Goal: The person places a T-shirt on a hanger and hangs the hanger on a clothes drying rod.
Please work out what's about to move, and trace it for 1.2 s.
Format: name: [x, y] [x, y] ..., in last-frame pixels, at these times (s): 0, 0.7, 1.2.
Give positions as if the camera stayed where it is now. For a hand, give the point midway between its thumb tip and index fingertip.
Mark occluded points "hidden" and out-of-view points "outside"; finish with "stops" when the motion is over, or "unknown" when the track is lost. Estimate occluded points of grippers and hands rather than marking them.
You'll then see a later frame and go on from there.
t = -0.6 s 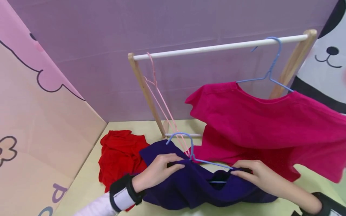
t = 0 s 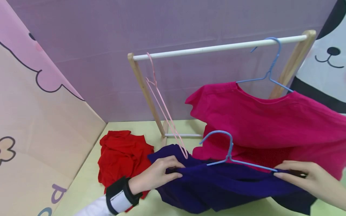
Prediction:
navy blue T-shirt: [227, 185] [255, 137] [249, 128]
blue hanger: [229, 158] [262, 85] [249, 71]
left hand: [184, 171] [171, 167] [166, 168]
right hand: [277, 171] [306, 115] [290, 97]

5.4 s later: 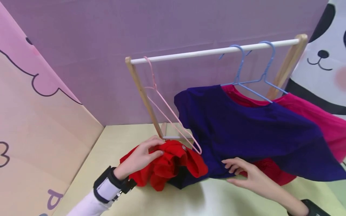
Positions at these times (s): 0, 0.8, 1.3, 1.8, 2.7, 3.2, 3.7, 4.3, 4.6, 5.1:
red T-shirt: [167, 163] [175, 174] [167, 167] [179, 169] [189, 179] [184, 179] [181, 179] [180, 182] [180, 181] [176, 180]
pink hanger: [165, 108] [165, 108] [165, 108] [165, 108] [165, 108] [165, 108] [165, 108] [163, 109] [163, 101] [183, 91]
left hand: [167, 150] [183, 159] [188, 174] [166, 153] [167, 163] [163, 157] [160, 156] [159, 158] [158, 158] [153, 157]
right hand: [226, 171] [211, 169] [209, 168] [226, 160] [241, 167] [211, 144] [173, 122] [171, 117] [181, 104] [206, 94]

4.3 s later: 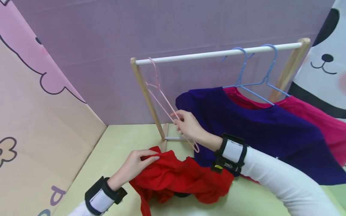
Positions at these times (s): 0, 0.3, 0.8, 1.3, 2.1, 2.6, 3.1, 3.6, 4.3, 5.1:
red T-shirt: [181, 178] [181, 178] [178, 178] [176, 177] [175, 178] [176, 179] [178, 182] [179, 183] [178, 185] [175, 180]
pink hanger: [166, 109] [166, 101] [186, 91] [225, 116] [245, 148] [228, 151] [203, 162] [195, 159] [184, 159] [176, 148]
left hand: [161, 157] [160, 157] [155, 156] [153, 153] [155, 157] [162, 160] [169, 163] [166, 165] [173, 164] [165, 152]
right hand: [173, 117] [183, 105] [208, 95] [251, 120] [272, 143] [250, 150] [224, 163] [217, 163] [202, 162] [199, 186]

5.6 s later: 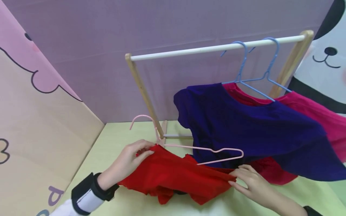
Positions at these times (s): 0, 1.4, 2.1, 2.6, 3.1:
red T-shirt: [176, 176] [170, 177] [173, 173] [186, 168] hidden
pink hanger: [168, 146] [177, 157] [181, 149] [189, 139] hidden
left hand: [155, 152] [167, 158] [171, 151] [181, 141] unknown
right hand: [228, 179] [206, 164] [221, 163] [224, 151] unknown

